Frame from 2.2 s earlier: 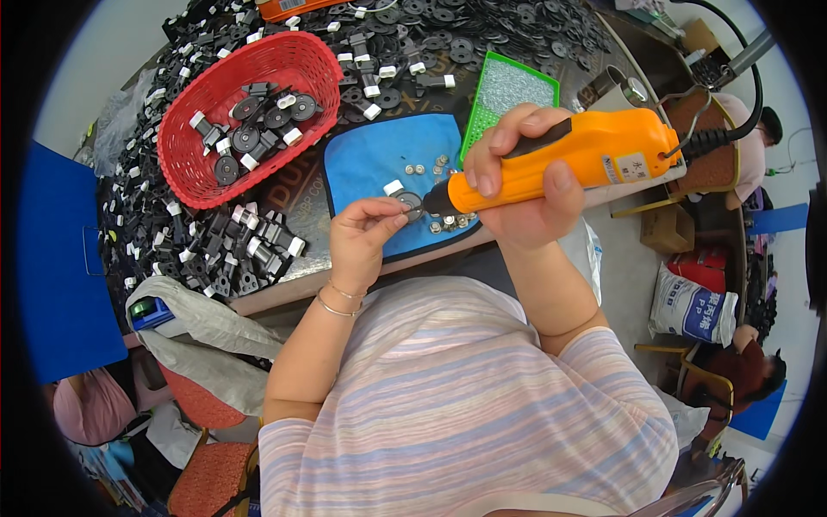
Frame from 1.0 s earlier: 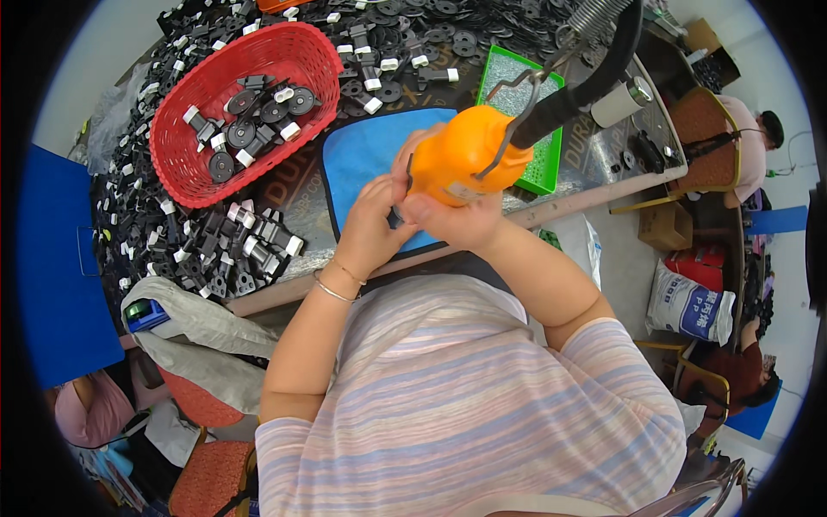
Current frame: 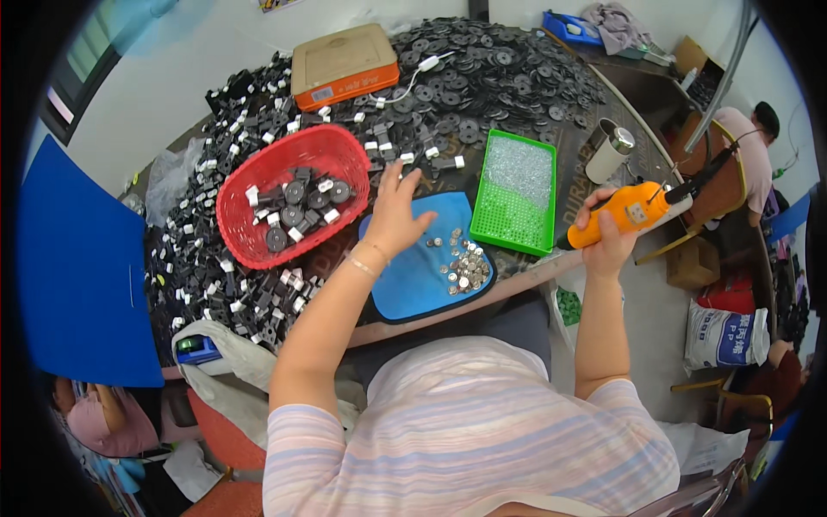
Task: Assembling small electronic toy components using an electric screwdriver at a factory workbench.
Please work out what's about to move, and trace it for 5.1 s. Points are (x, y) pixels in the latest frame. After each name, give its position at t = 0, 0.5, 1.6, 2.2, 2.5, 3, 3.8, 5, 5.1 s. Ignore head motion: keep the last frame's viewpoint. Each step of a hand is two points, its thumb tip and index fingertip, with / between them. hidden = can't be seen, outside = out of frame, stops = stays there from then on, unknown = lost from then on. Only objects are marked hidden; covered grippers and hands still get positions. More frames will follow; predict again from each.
orange electric screwdriver: (618, 216) (617, 217) (586, 186) (592, 185) (606, 176) (528, 156) stops
black bracket with white tip: hidden hidden hidden hidden (399, 233) (371, 244) (372, 244) (370, 272) (369, 271)
black bracket with white tip: hidden hidden hidden hidden (428, 247) (393, 250) stops
black bracket with white tip: hidden hidden hidden hidden (399, 258) (380, 274) (399, 292) stops
black bracket with white tip: hidden hidden hidden hidden hidden (434, 240) (422, 264) (438, 254) (438, 254)
left hand: (430, 214)/(413, 169) (419, 173)/(400, 139) (427, 190)/(436, 151) (417, 176)/(427, 148) (392, 267)/(398, 227) (387, 293)/(372, 263) (364, 279)/(367, 260) (383, 290)/(375, 272) (387, 293)/(379, 275)
right hand: (600, 212)/(607, 192) (591, 216)/(604, 197) (562, 186)/(567, 169) (570, 185)/(577, 168) (580, 171)/(599, 155) (435, 256)/(428, 223) (415, 262)/(407, 240) (404, 192)/(385, 183) (406, 191)/(384, 186)

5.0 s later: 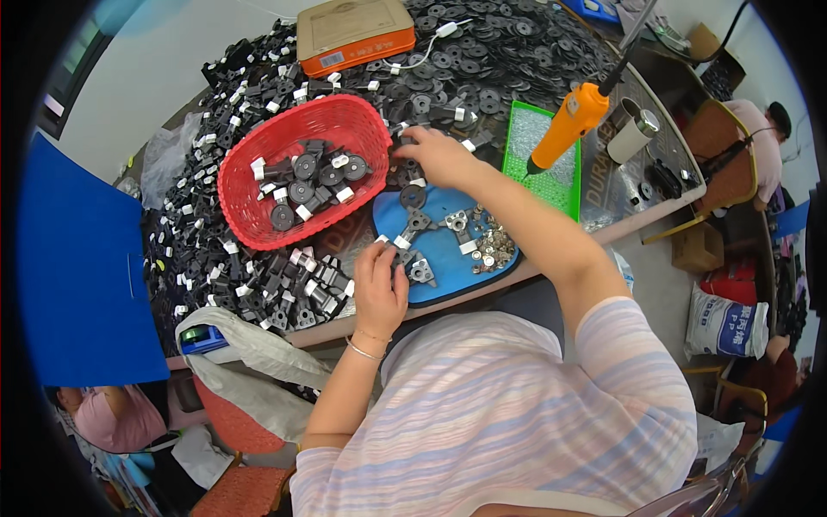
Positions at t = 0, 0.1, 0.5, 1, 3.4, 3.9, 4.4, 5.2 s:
black bracket with white tip: (460, 230) (460, 230) (460, 230) (460, 230) (451, 207) (444, 206) stops
black bracket with white tip: hidden hidden (435, 179) (442, 260) stops
left hand: (401, 268)/(392, 249) (405, 271)/(397, 252) (429, 282)/(416, 254) (424, 290)/(421, 260) unknown
right hand: (421, 163)/(401, 153) (423, 161)/(399, 156) (451, 172)/(422, 158) (480, 200)/(461, 197) (460, 210)/(451, 185) (469, 223)/(465, 210) (478, 231)/(479, 229) (458, 227)/(459, 219)

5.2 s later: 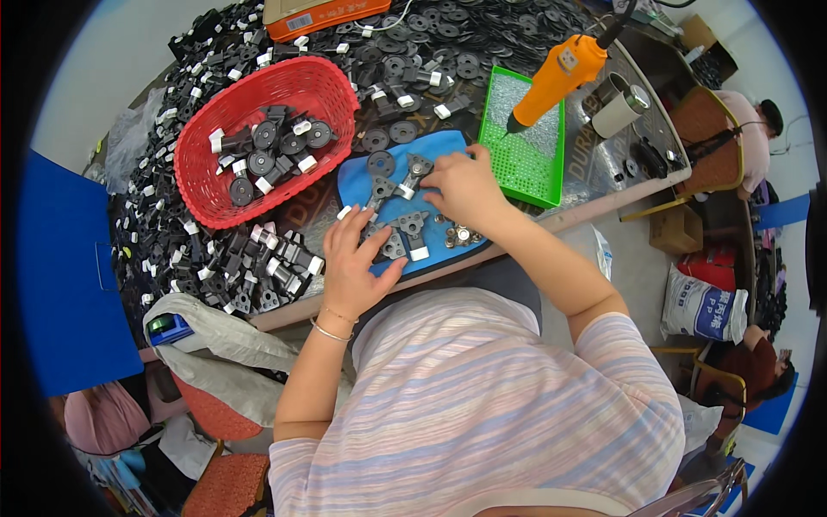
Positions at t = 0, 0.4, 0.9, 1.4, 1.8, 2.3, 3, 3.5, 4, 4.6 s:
black bracket with white tip: (349, 216) (349, 216) (349, 216) (369, 233) (366, 228) (365, 237) (364, 227) stops
black bracket with white tip: (415, 174) (415, 174) (415, 174) (415, 174) (415, 174) (415, 174) hidden hidden (404, 179) (398, 182)
right hand: (431, 198)/(431, 189) (415, 190)/(416, 187) (386, 187)/(385, 184) (388, 190)/(379, 187) (385, 193)/(377, 175) (366, 220)/(357, 203) (386, 185)/(381, 177) (390, 176)/(387, 164) (427, 168)/(421, 151) (421, 194)/(417, 174)

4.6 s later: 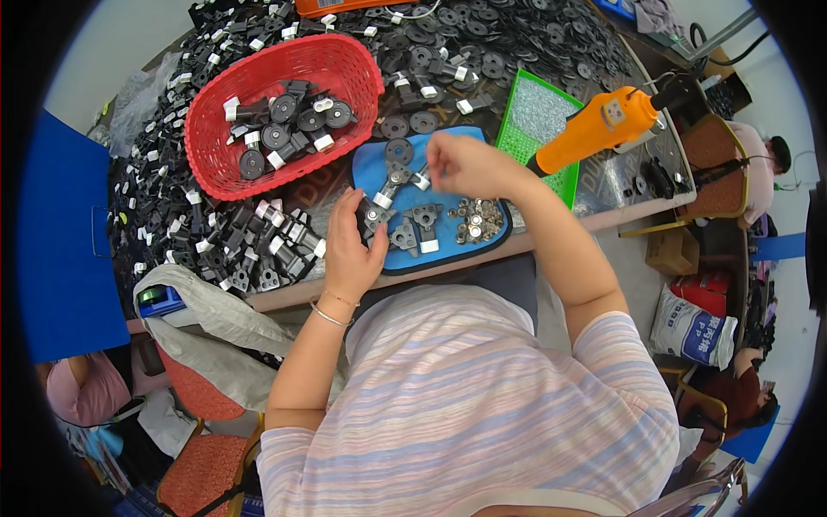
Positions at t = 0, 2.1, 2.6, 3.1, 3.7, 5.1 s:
right hand: (436, 186)/(435, 166) (445, 196)/(444, 173) (471, 165)/(472, 154) (471, 164)/(471, 154) (410, 243)/(411, 223) (471, 48)/(503, 25)

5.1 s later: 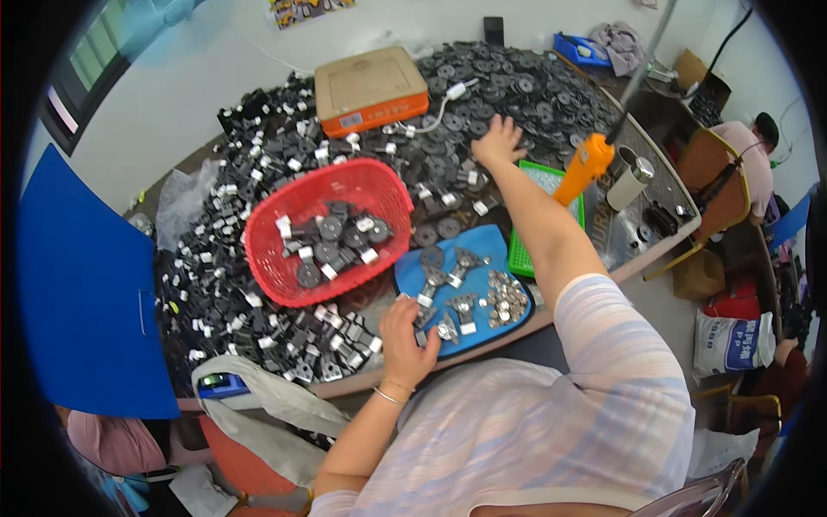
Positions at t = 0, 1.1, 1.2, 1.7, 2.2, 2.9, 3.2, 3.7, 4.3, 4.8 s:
handful of black plastic discs: hidden hidden hidden hidden (489, 160) (470, 154) (440, 250) (383, 334) (387, 320) (387, 320)
black plastic disc: hidden hidden hidden hidden hidden hidden hidden hidden (386, 309) (395, 294)
left hand: (433, 330)/(417, 308) (428, 323)/(417, 304) (427, 323)/(416, 305) (423, 322)/(413, 305) (423, 322)/(413, 304) (424, 320)/(414, 304) (423, 318)/(407, 302) (372, 349)/(351, 333) (390, 324)/(374, 302) (410, 301)/(387, 284)
right hand: (476, 146)/(499, 117) (453, 196)/(452, 166) (443, 206)/(439, 180) (485, 178)/(478, 156) (490, 187)/(477, 140) (465, 169)/(453, 148) (442, 261)/(419, 240) (402, 320)/(362, 322) (475, 287)/(458, 281) (543, 304)/(539, 303)

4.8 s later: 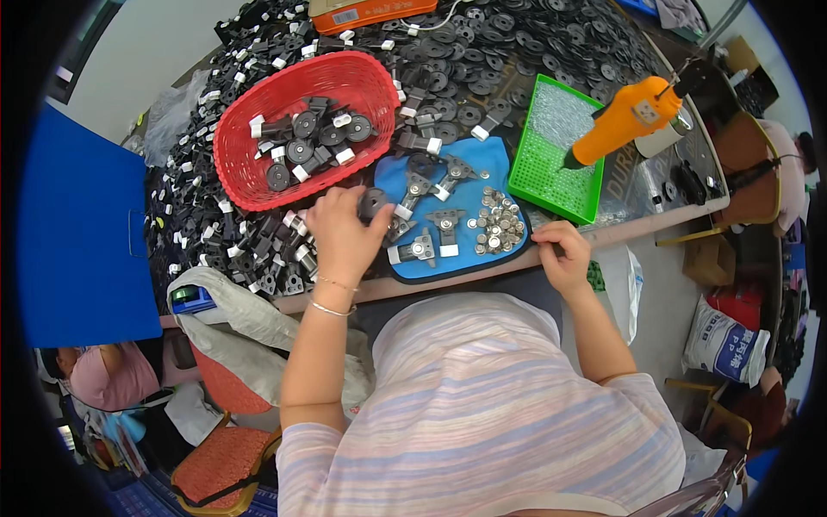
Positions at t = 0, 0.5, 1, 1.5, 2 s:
black plastic disc: (372, 204) (411, 188) (413, 189) hidden hidden
black plastic disc: (421, 163) (421, 163) (421, 163) (425, 165) (450, 165)
left hand: (388, 213)/(364, 192) (426, 204)/(395, 175) (427, 204)/(402, 181) (432, 178)/(409, 156) (458, 170)/(443, 145)

